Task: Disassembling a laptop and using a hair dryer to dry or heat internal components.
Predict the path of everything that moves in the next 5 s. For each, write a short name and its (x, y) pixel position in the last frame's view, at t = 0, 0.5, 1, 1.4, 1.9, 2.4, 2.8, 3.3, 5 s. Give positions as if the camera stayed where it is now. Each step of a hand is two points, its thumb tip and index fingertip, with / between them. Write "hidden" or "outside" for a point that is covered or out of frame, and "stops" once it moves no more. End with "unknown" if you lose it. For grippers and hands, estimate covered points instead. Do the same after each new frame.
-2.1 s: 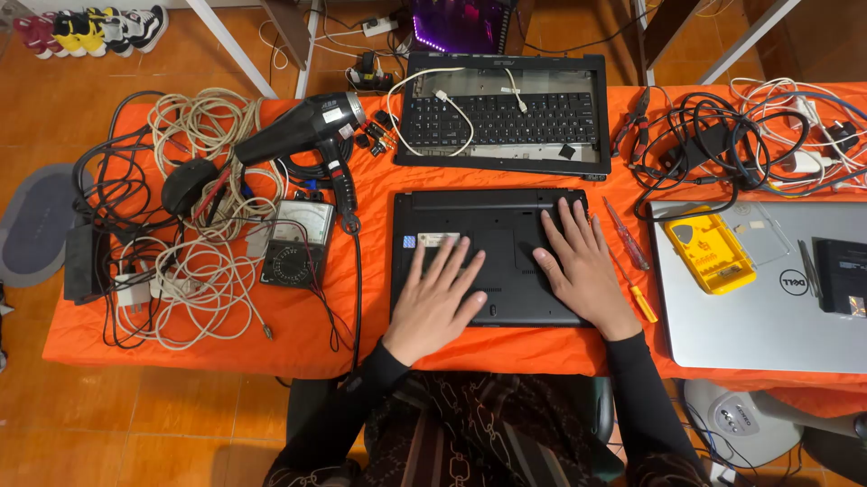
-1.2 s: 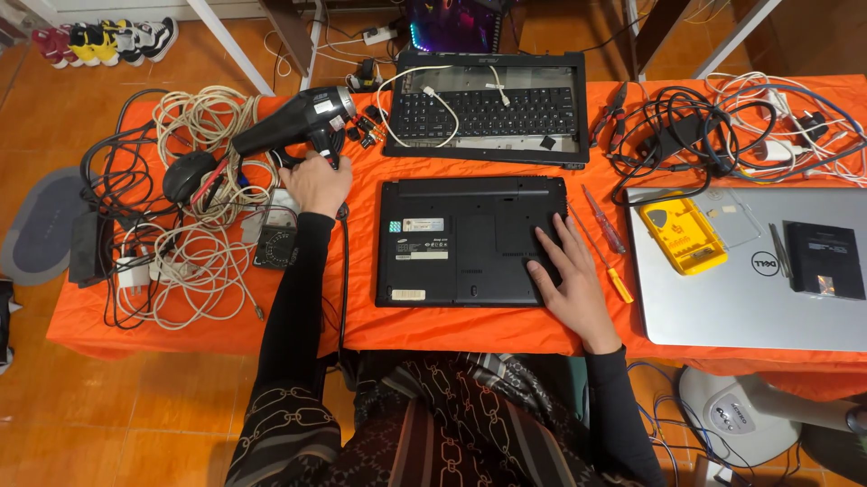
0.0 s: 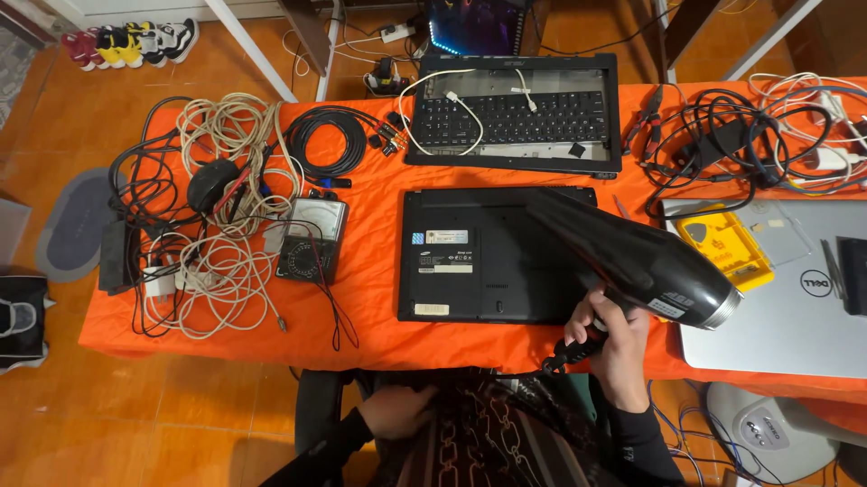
black hair dryer: (642, 266) (623, 270) (640, 284) (648, 288) (662, 290) (670, 301) (673, 303) (682, 304) (682, 299)
left hand: (434, 418)/(432, 402) (441, 411)/(441, 404) (417, 294)/(420, 280) (445, 266)/(406, 215) (442, 266)/(408, 218) stops
right hand: (598, 297)/(593, 298) (582, 299)/(581, 312) (606, 314)/(609, 323) (619, 320)/(620, 319) (632, 322)/(638, 328) (641, 334)/(645, 347) (643, 333)/(639, 339) (654, 337)/(659, 337) (651, 331)/(657, 341)

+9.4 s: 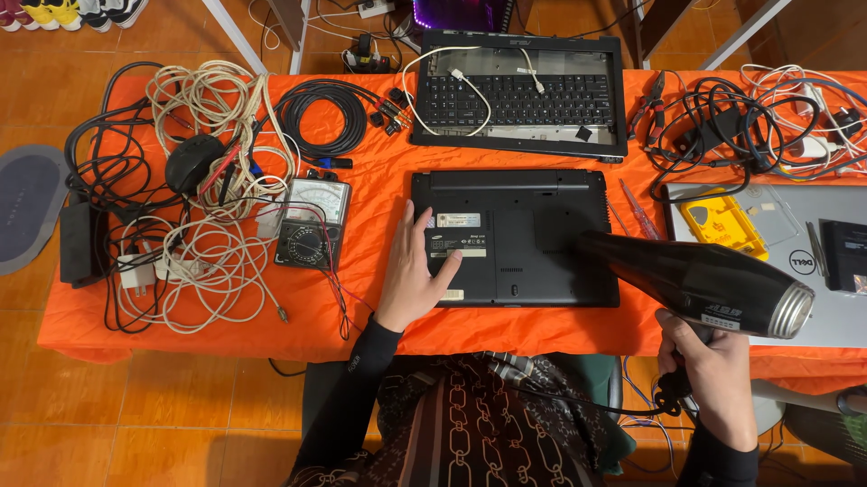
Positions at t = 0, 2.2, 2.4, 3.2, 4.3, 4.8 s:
black hair dryer: (709, 281) (713, 282) (713, 282) (707, 274) (686, 232) (680, 222)
right hand: (664, 316)/(666, 331) (668, 314)/(673, 324) (669, 314)/(674, 324) (663, 307)/(668, 316) (652, 266)/(654, 290) (645, 253)/(648, 274)

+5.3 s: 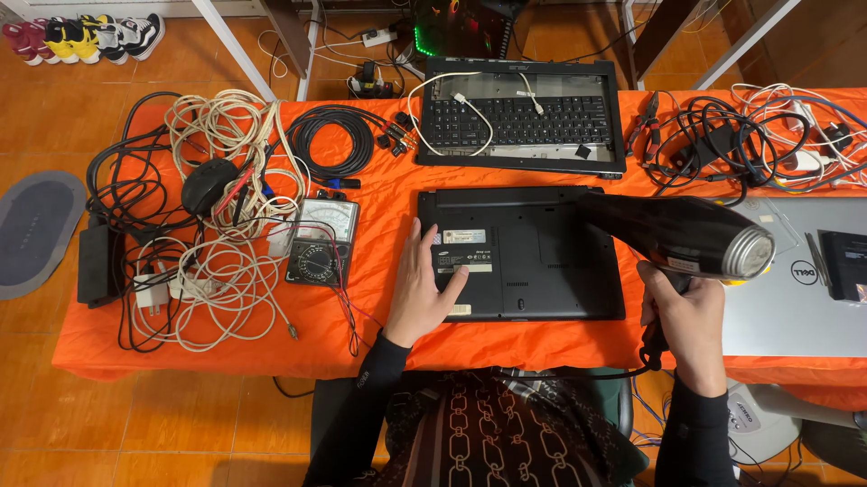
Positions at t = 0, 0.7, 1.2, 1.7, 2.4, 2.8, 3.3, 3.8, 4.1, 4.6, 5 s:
black hair dryer: (679, 235) (676, 240) (674, 240) (675, 239) (659, 236) (657, 239) (657, 240) (654, 238) (650, 240) (631, 234) (578, 221)
right hand: (644, 266)/(646, 292) (639, 271)/(642, 298) (640, 271)/(643, 300) (640, 269)/(642, 293) (623, 269)/(623, 287) (623, 271)/(622, 287) (622, 272)/(620, 289) (619, 271)/(616, 285) (617, 272)/(616, 289) (601, 267)/(602, 274) (558, 258)/(556, 264)

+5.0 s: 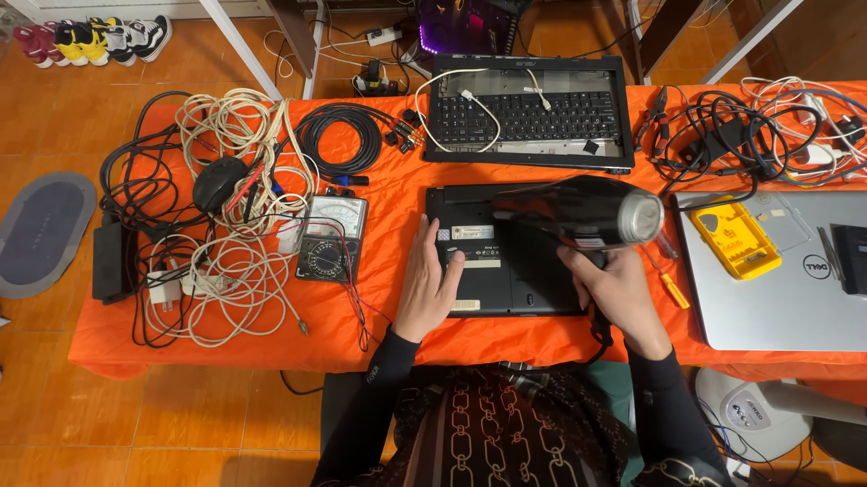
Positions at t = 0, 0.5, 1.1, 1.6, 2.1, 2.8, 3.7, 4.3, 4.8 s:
black hair dryer: (585, 212) (519, 217) (581, 304) (483, 115) (387, 93) (384, 106) stops
left hand: (460, 256)/(433, 220) (422, 243)/(410, 215) (391, 252)/(394, 224) (391, 269)/(393, 238) (409, 258)/(395, 229) (418, 262)/(402, 232) (515, 207)/(499, 171) (505, 188)/(494, 157) (501, 190)/(494, 165)
right hand: (565, 251)/(563, 257) (511, 258)/(509, 261) (563, 343)/(568, 348) (462, 159)/(465, 181) (381, 113)/(387, 126) (434, 144)/(429, 137) (609, 144)/(597, 142) (616, 153)/(607, 150) (623, 150)/(614, 149)

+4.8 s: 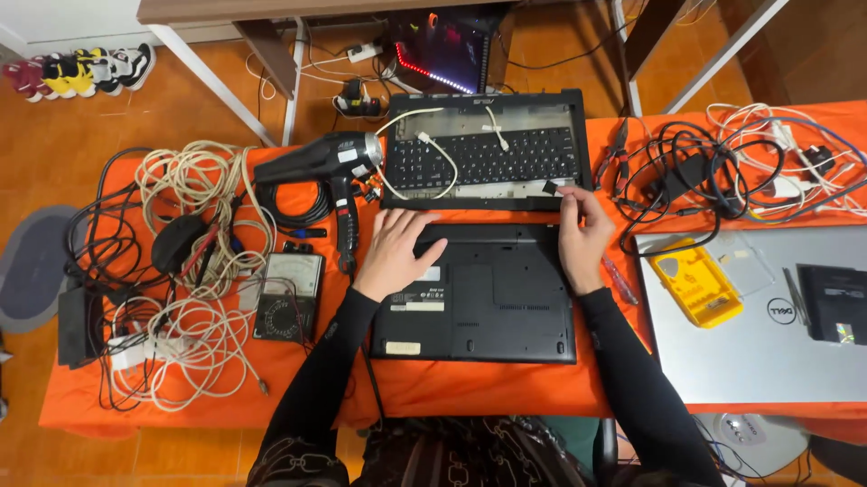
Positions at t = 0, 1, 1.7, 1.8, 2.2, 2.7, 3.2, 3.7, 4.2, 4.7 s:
left hand: (442, 243)/(435, 217) (442, 242)/(434, 220) (442, 242)/(434, 219) (443, 243)/(435, 220) (443, 244)/(435, 220) (442, 242)/(432, 221) (443, 235)/(435, 211) (459, 253)/(447, 221) (482, 284)/(473, 238) (525, 342)/(522, 271)
right hand: (568, 196)/(560, 192) (569, 192)/(559, 188) (568, 191)/(558, 187) (570, 191)/(559, 187) (552, 211)/(545, 206) (532, 246)/(541, 221) (530, 240)/(541, 214) (537, 232)/(552, 210) (576, 243)/(582, 232) (627, 312)/(643, 307)

